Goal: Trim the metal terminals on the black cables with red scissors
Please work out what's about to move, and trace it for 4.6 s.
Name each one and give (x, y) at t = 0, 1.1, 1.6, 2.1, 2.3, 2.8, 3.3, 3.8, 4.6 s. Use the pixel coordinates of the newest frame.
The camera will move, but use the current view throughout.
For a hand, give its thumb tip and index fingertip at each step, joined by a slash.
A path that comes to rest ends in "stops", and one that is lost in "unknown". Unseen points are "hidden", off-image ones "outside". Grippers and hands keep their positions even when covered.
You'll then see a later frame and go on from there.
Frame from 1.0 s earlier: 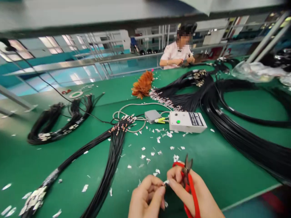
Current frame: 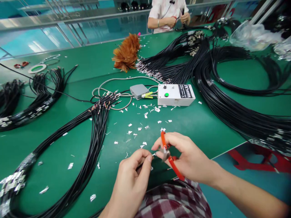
red-handled scissors: (169, 156) (174, 144) (171, 140) (173, 140) (174, 139) (179, 160) (179, 165) (178, 161) (169, 159)
black cable with metal terminal: (148, 158) (150, 153) (150, 152) (151, 149) (151, 150) (155, 168) (156, 175) (153, 168) (145, 151)
left hand: (152, 157)/(154, 166) (152, 156)/(153, 164) (150, 157)/(153, 159) (154, 150)/(152, 154) (152, 153)/(152, 156) (151, 167)/(158, 173) (153, 173)/(158, 183) (151, 165)/(154, 172) (148, 150)/(149, 158)
right hand: (162, 153)/(161, 154) (158, 153)/(167, 147) (155, 150)/(164, 143) (154, 148)/(164, 141) (158, 144)/(165, 141) (178, 185)/(180, 162) (179, 192)/(179, 170) (169, 174)/(182, 160) (155, 170)/(171, 161)

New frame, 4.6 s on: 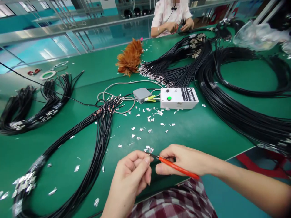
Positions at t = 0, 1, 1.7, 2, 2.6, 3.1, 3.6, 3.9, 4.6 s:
red-handled scissors: (173, 165) (175, 161) (173, 164) (176, 167) (173, 166) (172, 168) (172, 168) (174, 169) (177, 171)
black cable with metal terminal: (149, 156) (152, 158) (144, 154) (145, 155) (148, 158) (148, 159) (148, 161) (142, 158) (152, 163)
left hand: (152, 155)/(152, 163) (156, 156)/(153, 167) (147, 155)/(148, 163) (147, 155)/(150, 163) (148, 157)/(152, 168) (148, 157)/(152, 167) (148, 159)/(152, 169) (143, 157)/(146, 167) (156, 165)/(155, 175)
right hand: (158, 175)/(175, 167) (160, 169)/(176, 175) (161, 171)/(179, 167) (162, 176)/(179, 167) (156, 176)/(174, 170) (157, 177)/(174, 169) (156, 179)/(173, 170) (159, 175)/(176, 169) (163, 180)/(180, 172)

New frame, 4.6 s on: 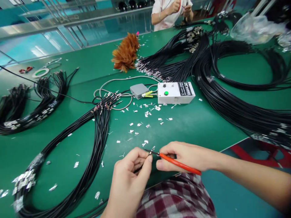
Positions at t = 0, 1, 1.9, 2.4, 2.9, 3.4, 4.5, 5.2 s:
red-handled scissors: (174, 162) (176, 150) (171, 159) (172, 135) (168, 142) (166, 137) (169, 142) (156, 153)
black cable with metal terminal: (149, 155) (158, 162) (160, 176) (148, 147) (148, 143) (146, 140) (142, 144) (139, 155)
left hand: (154, 157)/(152, 166) (160, 160)/(160, 175) (155, 179)/(164, 181) (149, 147)/(151, 151) (147, 147)/(150, 148) (148, 143)/(148, 143) (141, 139)/(141, 143) (139, 147)/(139, 150)
right hand: (160, 170)/(176, 163) (167, 158)/(167, 156) (166, 178)/(169, 166) (164, 134)/(169, 134) (150, 145)/(161, 141) (148, 139)/(159, 138) (152, 141)/(161, 142) (148, 151)/(159, 153)

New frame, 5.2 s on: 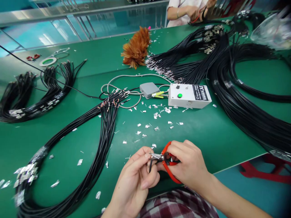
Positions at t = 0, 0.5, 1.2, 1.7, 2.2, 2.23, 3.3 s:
red-handled scissors: (167, 160) (168, 161) (165, 158) (168, 156) (182, 151) (181, 150) (173, 153)
black cable with metal terminal: (151, 162) (151, 164) (149, 160) (151, 157) (159, 151) (159, 151) (156, 154)
left hand: (150, 153)/(152, 157) (152, 155)/(154, 158) (152, 151)/(152, 156) (152, 148)/(153, 153) (163, 153)/(154, 146) (164, 154)/(154, 146) (163, 154)/(161, 162)
right hand: (158, 157)/(170, 160) (166, 154)/(173, 163) (165, 150)/(171, 158) (158, 153)/(170, 158) (161, 151)/(170, 150) (159, 152)/(169, 149) (164, 153)/(177, 153)

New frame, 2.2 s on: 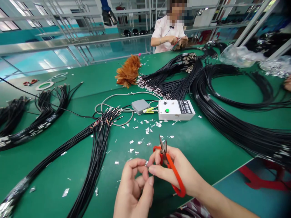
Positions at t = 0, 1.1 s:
left hand: (153, 172)/(144, 164) (153, 172)/(152, 181)
right hand: (148, 170)/(158, 166) (156, 171)/(169, 169)

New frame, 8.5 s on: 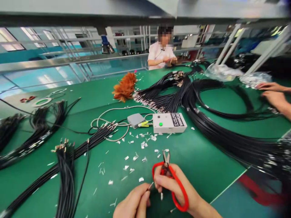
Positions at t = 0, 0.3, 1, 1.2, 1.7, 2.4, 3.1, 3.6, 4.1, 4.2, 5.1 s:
red-handled scissors: (170, 180) (168, 185) (166, 186) (165, 191) (167, 194) (170, 193) (173, 193) (174, 191) (172, 189) (172, 188) (171, 205)
black cable with metal terminal: (149, 188) (150, 194) (149, 195) (148, 197) (150, 199) (149, 201) (148, 199) (148, 198) (148, 193) (148, 192) (145, 191)
right hand: (155, 178)/(158, 185) (153, 184)/(156, 189) (152, 189)/(154, 187) (152, 191)/(153, 193) (156, 194)/(157, 193) (153, 193)/(157, 191) (153, 198)/(161, 194) (153, 194)/(161, 189) (154, 191)/(163, 189) (154, 189)/(162, 187) outside/(174, 207)

